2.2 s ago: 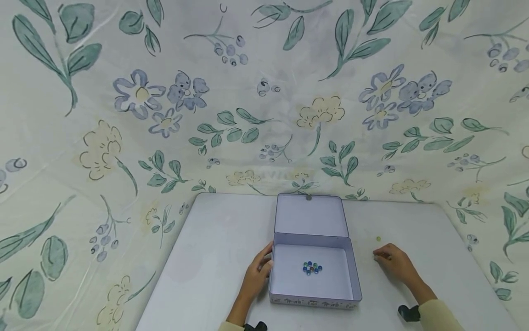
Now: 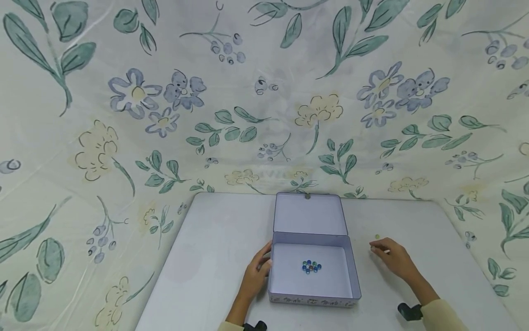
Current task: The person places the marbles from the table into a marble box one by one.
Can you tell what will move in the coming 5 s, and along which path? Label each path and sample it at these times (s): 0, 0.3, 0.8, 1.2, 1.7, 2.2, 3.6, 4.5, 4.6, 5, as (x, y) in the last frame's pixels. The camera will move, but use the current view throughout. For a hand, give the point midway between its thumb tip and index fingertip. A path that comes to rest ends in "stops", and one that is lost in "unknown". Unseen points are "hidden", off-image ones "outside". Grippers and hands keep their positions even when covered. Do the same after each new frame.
pale green glass marble: (371, 246) (369, 243) (363, 235) (355, 233) (342, 230) (329, 231) (304, 242) (300, 249) (299, 252) (299, 255)
right hand: (356, 245) (354, 242) (348, 235) (340, 234) (329, 231) (315, 231) (290, 243) (286, 250) stops

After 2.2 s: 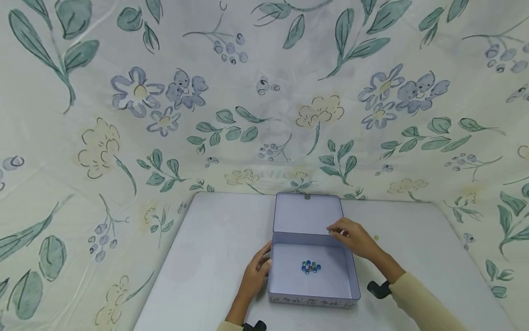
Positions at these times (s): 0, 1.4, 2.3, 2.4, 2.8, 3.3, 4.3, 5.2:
pale green glass marble: (329, 231) (304, 242) (299, 249) (299, 251) (298, 255) (301, 260) (302, 261) (303, 265)
right hand: (315, 231) (290, 243) (286, 250) (285, 251) (285, 254) (287, 259) (287, 259) (288, 247)

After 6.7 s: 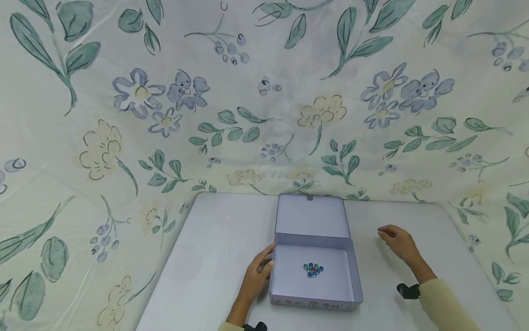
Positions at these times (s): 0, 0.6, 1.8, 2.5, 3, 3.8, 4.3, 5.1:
yellow-green glass marble: (379, 239) (379, 239) (379, 238) (379, 238) (379, 239) (377, 239) (371, 238) (363, 233)
right hand: (362, 231) (370, 236) (364, 237) (365, 238) (366, 238) (363, 239) (357, 238) (348, 232)

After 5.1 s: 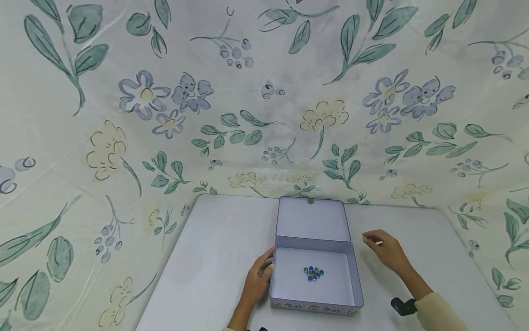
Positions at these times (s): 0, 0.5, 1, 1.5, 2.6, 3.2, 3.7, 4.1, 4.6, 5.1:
yellow-green glass marble: (364, 236) (356, 234) (348, 230) (329, 231) (309, 238) (306, 243) (302, 250) (302, 253) (300, 255) (300, 258)
right hand: (349, 236) (342, 234) (334, 231) (316, 231) (296, 238) (292, 244) (289, 252) (288, 254) stops

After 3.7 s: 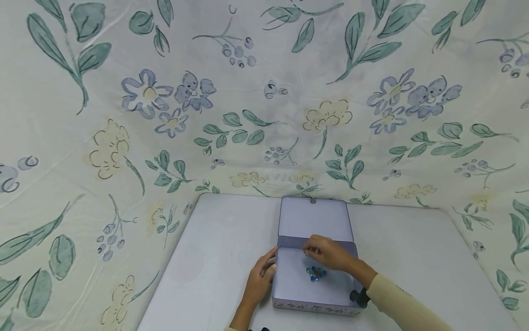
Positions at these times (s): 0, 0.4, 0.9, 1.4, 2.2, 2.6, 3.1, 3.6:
yellow-green glass marble: (304, 250) (304, 253) (302, 255) (302, 258) (304, 263) stops
right hand: (291, 252) (290, 254) (289, 255) (289, 257) (291, 262) stops

